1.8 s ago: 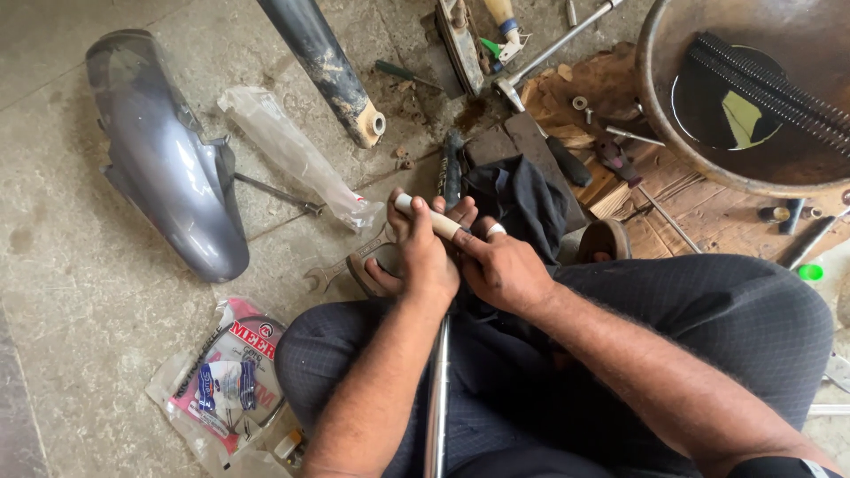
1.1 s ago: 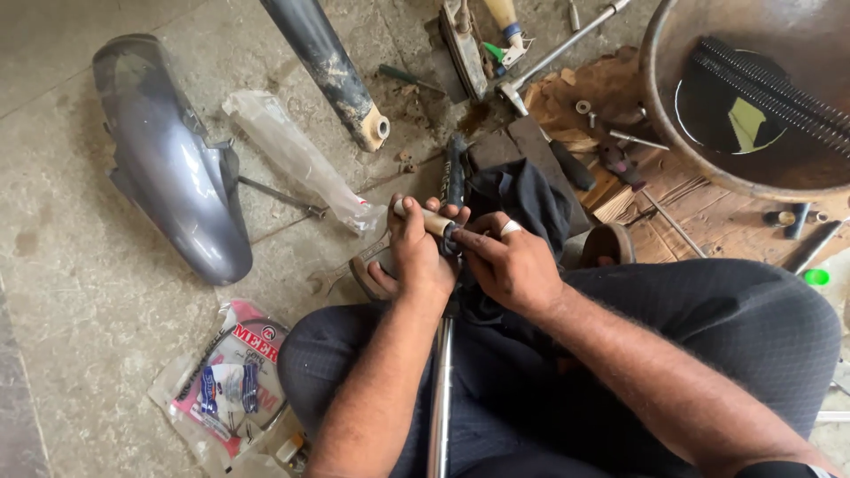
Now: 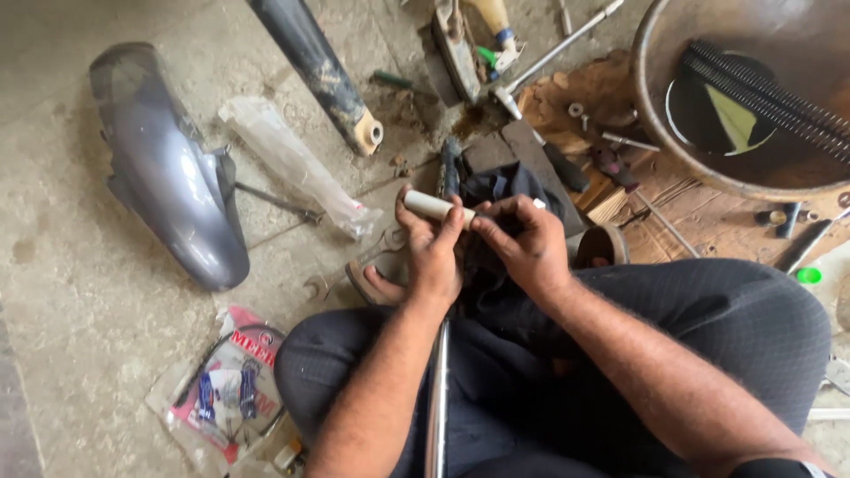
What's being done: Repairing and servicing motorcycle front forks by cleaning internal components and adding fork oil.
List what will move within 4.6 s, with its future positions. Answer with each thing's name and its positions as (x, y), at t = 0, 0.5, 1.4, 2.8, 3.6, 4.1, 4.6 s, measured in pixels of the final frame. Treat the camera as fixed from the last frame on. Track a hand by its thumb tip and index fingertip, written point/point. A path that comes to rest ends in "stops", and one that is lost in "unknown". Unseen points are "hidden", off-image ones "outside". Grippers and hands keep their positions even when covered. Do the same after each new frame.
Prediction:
white plastic spacer tube: (438, 208) (420, 208) (426, 200) (449, 220) (433, 219) (390, 208) (410, 216)
dark cleaning cloth: (505, 206) (506, 233) (501, 234) (506, 237) (500, 237) (491, 230) (494, 237)
long screwdriver with maroon handle: (640, 197) (624, 174) (606, 151) (549, 316) (537, 319) (539, 327) (542, 327)
left hand: (455, 211)/(413, 184) (428, 202)/(396, 185) (420, 190)/(413, 168) (439, 201)/(432, 182) (413, 201)/(424, 187) (361, 193)/(369, 173) (399, 202)/(394, 175)
right hand: (477, 225)/(491, 219) (559, 149)/(566, 142) (586, 139)/(608, 148) (589, 389)/(581, 336) (578, 394)/(572, 342) (600, 416)/(592, 371) (593, 405)/(584, 365)

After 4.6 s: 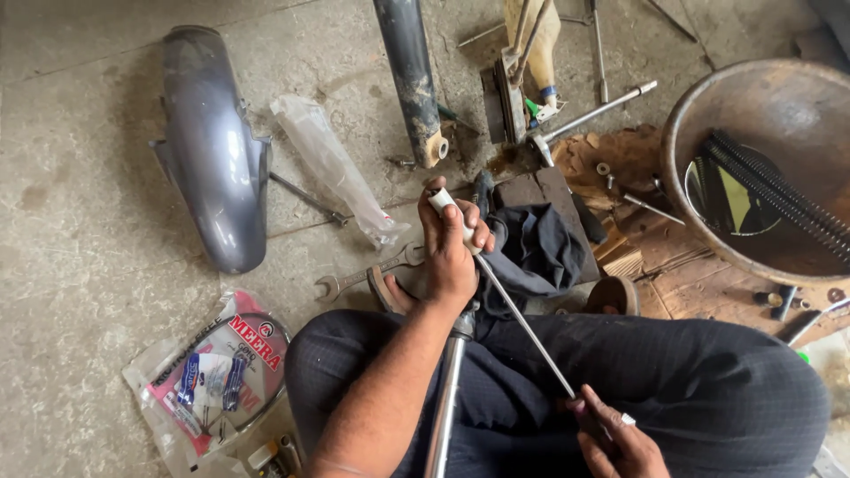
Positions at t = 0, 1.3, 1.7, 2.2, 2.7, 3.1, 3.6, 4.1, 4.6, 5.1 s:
white plastic spacer tube: (454, 220) (447, 215) (528, 259) (520, 258) (538, 251) (532, 261) (553, 280) (543, 264) (549, 256) (539, 263)
dark cleaning cloth: (531, 252) (523, 248) (538, 238) (519, 229) (549, 238) (527, 225) (528, 230) (530, 224) stops
long screwdriver with maroon handle: (545, 352) (574, 383) (609, 165) (516, 197) (687, 155) (621, 155) (611, 159) (611, 157) (621, 157) (606, 155)
left hand: (449, 205)/(445, 180) (469, 210)/(466, 207) (532, 260)/(538, 253) (534, 262)/(534, 249) (549, 259)/(538, 237) (554, 274)/(521, 252) (559, 295)/(567, 286) (557, 268)/(550, 245) (551, 269)/(554, 245) (563, 281)/(522, 249)
right hand: (589, 432)/(586, 391) (627, 441)/(623, 435) (584, 282)/(576, 258) (542, 264)/(543, 253) (628, 217)/(623, 216) (592, 222)/(579, 226) (595, 221)/(588, 221) (590, 218)/(586, 221) (591, 215)/(587, 217) (586, 221)/(580, 225)

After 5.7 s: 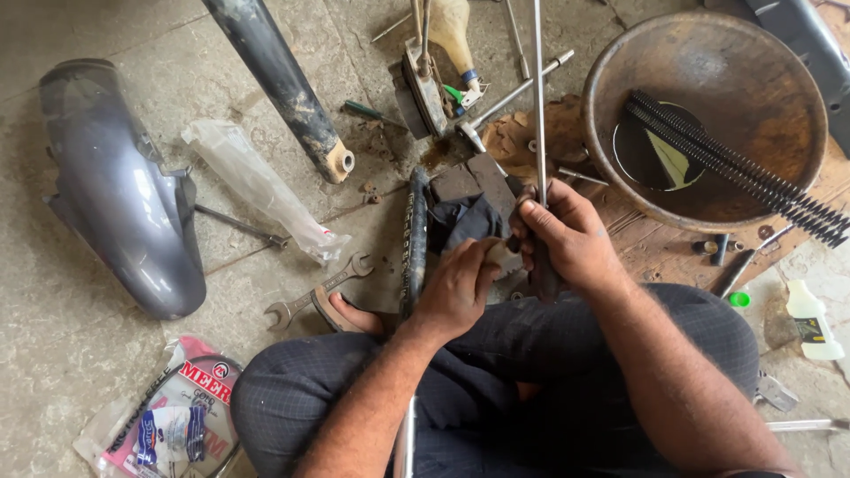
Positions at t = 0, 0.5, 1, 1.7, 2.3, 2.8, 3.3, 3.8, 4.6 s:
white plastic spacer tube: (497, 255) (485, 261) (500, 263) (494, 266) (490, 259) (501, 255) (491, 259) (495, 263) (328, 221)
dark cleaning cloth: (467, 223) (456, 222) (463, 233) (446, 250) (443, 236) (515, 245) (402, 275) (402, 277) (436, 266)
long screwdriver with maroon handle: (541, 146) (521, 145) (532, 144) (526, 146) (528, 142) (538, 141) (520, 139) (535, 142) (463, 200)
left hand: (500, 266)/(496, 242) (511, 268)/(474, 249) (514, 280)/(495, 263) (520, 278)/(505, 260) (516, 277)/(473, 250) (498, 267)/(505, 247) (516, 273)/(478, 244) (515, 277)/(482, 250) (309, 219)/(331, 207)
right hand: (526, 206)/(521, 208) (513, 217)/(511, 223) (520, 211)/(518, 216) (517, 215)/(514, 223) (521, 213)/(520, 217) (525, 210)/(521, 214) (516, 216)/(515, 222) (522, 210)/(520, 218) (450, 281)/(468, 266)

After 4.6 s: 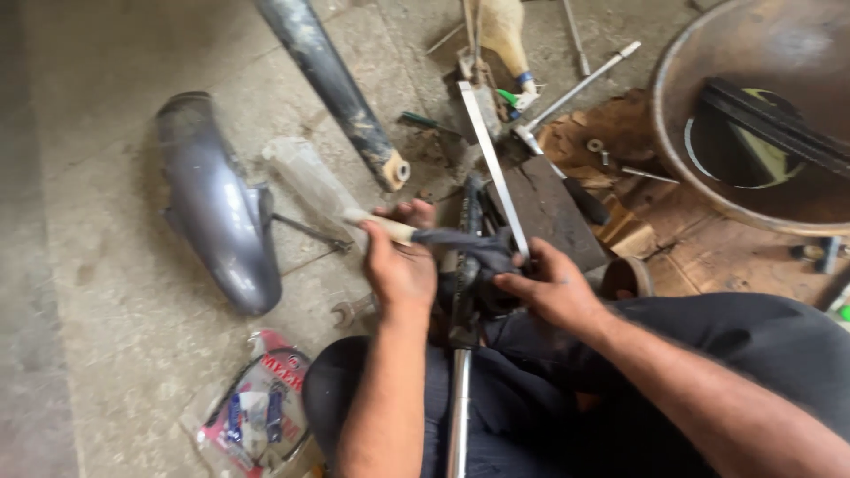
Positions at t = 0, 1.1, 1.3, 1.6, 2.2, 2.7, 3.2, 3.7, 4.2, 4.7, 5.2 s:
white plastic spacer tube: (380, 226) (499, 250) (515, 267) (519, 261) (511, 257) (460, 233) (434, 235) (507, 257) hidden hidden hidden
dark cleaning cloth: (481, 266) (521, 208) (502, 230) (522, 207) (549, 224) (607, 232) (577, 248) (603, 247) stops
long screwdriver with maroon handle: (505, 202) (548, 161) (538, 181) (570, 163) (566, 142) (650, 137) (605, 171) (630, 236) stops
fork leg with chrome tube: (462, 352) (462, 352) (462, 352) (462, 352) (462, 352) (462, 352) (462, 352) (462, 352) (471, 393) outside outside
left hand: (363, 225)/(383, 213) (507, 254)/(499, 239) (511, 269)/(505, 258) (535, 273)/(525, 262) (519, 264)/(508, 256) (481, 238)/(478, 236) (432, 228)/(446, 218) (502, 277)/(471, 226) outside outside outside
right hand: (495, 281)/(513, 267) (542, 243)/(541, 228) (529, 247)/(535, 243) (544, 218)/(547, 230) (546, 212)/(584, 197) (639, 181)/(656, 181) (616, 193)/(629, 190) (508, 252)/(497, 217) (541, 261)/(527, 242) (516, 299)/(509, 257) (439, 404)/(419, 378)

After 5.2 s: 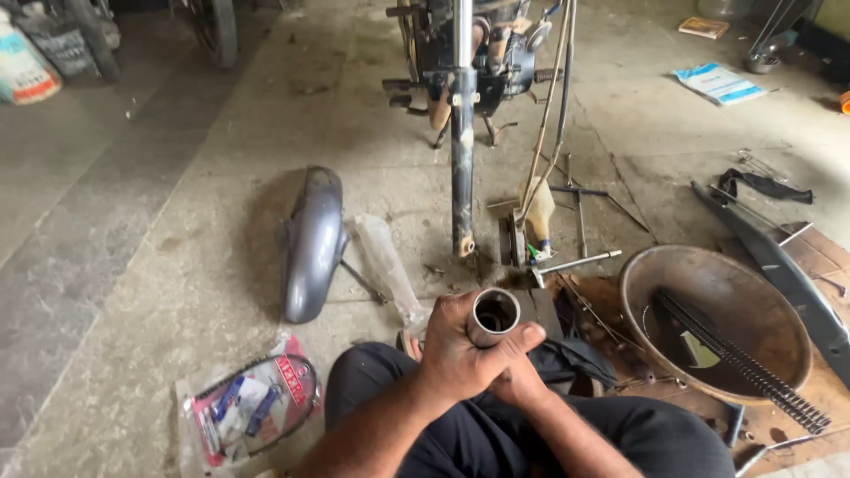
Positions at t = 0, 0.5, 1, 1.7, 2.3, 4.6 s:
white plastic spacer tube: hidden (559, 346) (610, 338) (481, 337) (576, 208) hidden
fork leg with chrome tube: (491, 339) (475, 293) (475, 286) (466, 287) (481, 227) (440, 253)
left hand: (537, 330)/(506, 338) (522, 293)/(494, 301) (508, 286)/(499, 286) (494, 262)/(477, 266) (519, 227)/(510, 203) (293, 436)/(253, 438)
right hand: (468, 366)/(463, 342) (568, 315)/(573, 293) (615, 316)/(611, 308) (455, 354)/(460, 318) (580, 224)/(569, 197) (457, 154)/(472, 137)

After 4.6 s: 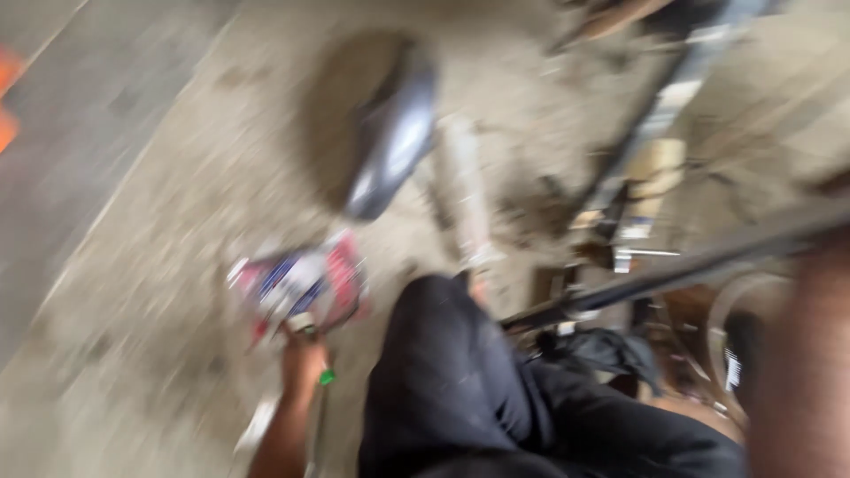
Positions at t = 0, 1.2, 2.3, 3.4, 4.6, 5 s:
white plastic spacer tube: hidden (846, 79) (760, 98) (733, 132) (810, 191) (832, 200)
fork leg with chrome tube: (664, 272) (722, 250) (672, 256) (672, 256) (711, 277) (722, 281)
fork oil bottle with green cap: (309, 343) outside outside (827, 87) outside outside
left hand: (323, 330)/(285, 318) (803, 11)/(785, 2) (774, 87)/(795, 95) (749, 231)/(732, 213) (794, 267)/(772, 247) (813, 273)/(801, 242)
right hand: (817, 142)/outside (797, 139)/outside outside outside outside outside

